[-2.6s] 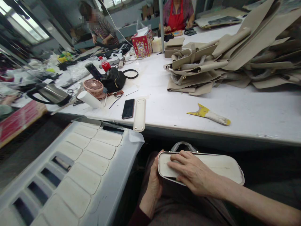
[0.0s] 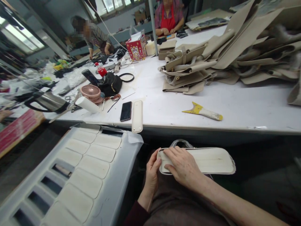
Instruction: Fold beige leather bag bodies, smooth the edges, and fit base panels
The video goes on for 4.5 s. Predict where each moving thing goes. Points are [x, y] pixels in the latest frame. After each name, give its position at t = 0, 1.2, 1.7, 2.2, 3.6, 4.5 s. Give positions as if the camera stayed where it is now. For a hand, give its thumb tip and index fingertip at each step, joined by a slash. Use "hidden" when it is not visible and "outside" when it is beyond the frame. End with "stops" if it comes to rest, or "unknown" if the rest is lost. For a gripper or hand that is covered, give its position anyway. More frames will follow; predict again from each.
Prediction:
beige leather bag with cream base panel: [197, 161] [190, 163] [192, 162] [189, 163] [187, 162] [183, 162]
left hand: [158, 158]/[158, 150] [237, 179]/[233, 168] [241, 180]/[233, 173] [222, 150]/[228, 150] [219, 149]/[225, 155] [186, 146]/[191, 140]

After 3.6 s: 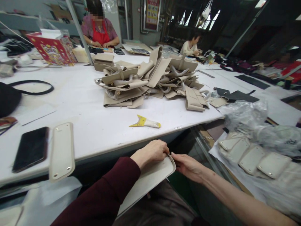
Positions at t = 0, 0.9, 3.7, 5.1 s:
left hand: [164, 155]/[168, 157] [138, 166]/[142, 155] [155, 171]/[157, 163] unknown
right hand: [170, 155]/[167, 161] [162, 160]/[168, 167] [129, 149]/[132, 157] [113, 177]/[115, 176]

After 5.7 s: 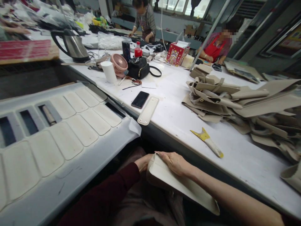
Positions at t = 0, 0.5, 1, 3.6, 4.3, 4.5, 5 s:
beige leather bag with cream base panel: [179, 181] [184, 181] [183, 179] [180, 179] [186, 182] [186, 181] [184, 180]
right hand: [160, 154]/[155, 153] [193, 173]/[182, 165] [202, 177]/[190, 169] [208, 202]/[200, 203] [204, 225]/[213, 211] [202, 223]/[211, 208] [189, 212]/[195, 198]

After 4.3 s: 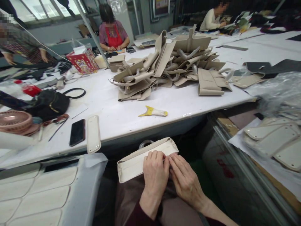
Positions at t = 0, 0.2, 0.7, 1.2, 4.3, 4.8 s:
left hand: [165, 157]/[165, 160] [163, 159]/[163, 158] [153, 163]/[153, 167] [142, 169]/[143, 172] [157, 118]/[161, 119] [185, 135]/[181, 150]
right hand: [174, 171]/[169, 159] [172, 171]/[167, 158] [162, 175]/[157, 163] [152, 180]/[145, 170] unknown

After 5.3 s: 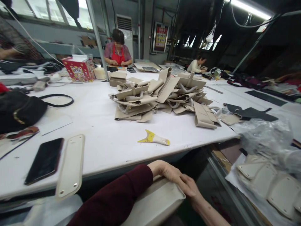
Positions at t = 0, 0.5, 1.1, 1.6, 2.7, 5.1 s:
beige leather bag with cream base panel: [150, 204] [150, 215] [152, 218] [152, 214] [148, 215] [157, 216]
yellow scraper with taped handle: [154, 138] [154, 137] [208, 218] [200, 220] [180, 221] [176, 180]
left hand: [194, 198]/[190, 199] [186, 208]/[192, 197] [190, 203]/[194, 196] [188, 201]/[190, 187] [188, 200]/[191, 171] [180, 195]/[179, 177]
right hand: [182, 167]/[182, 166] [156, 140]/[154, 138] [203, 210]/[206, 220] [192, 207]/[195, 217] [176, 198]/[173, 219] [172, 178]/[173, 182]

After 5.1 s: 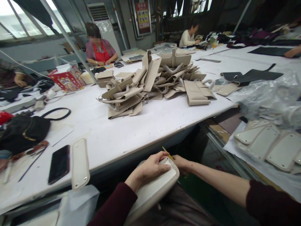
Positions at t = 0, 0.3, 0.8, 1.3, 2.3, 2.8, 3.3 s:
yellow scraper with taped handle: [172, 158] [194, 160] [178, 153] [177, 152] [178, 156] [180, 164] [182, 154]
left hand: [169, 169]/[170, 156] [170, 166]/[167, 151] [170, 162]/[159, 147] [169, 161]/[159, 147] [169, 161]/[171, 156] [167, 162]/[173, 163] [166, 160]/[167, 165]
right hand: [167, 157]/[169, 160] [187, 161]/[188, 165] [166, 150]/[174, 151] [163, 151]/[171, 151] [164, 152]/[172, 153] [165, 159]/[172, 161] [173, 145]/[180, 159]

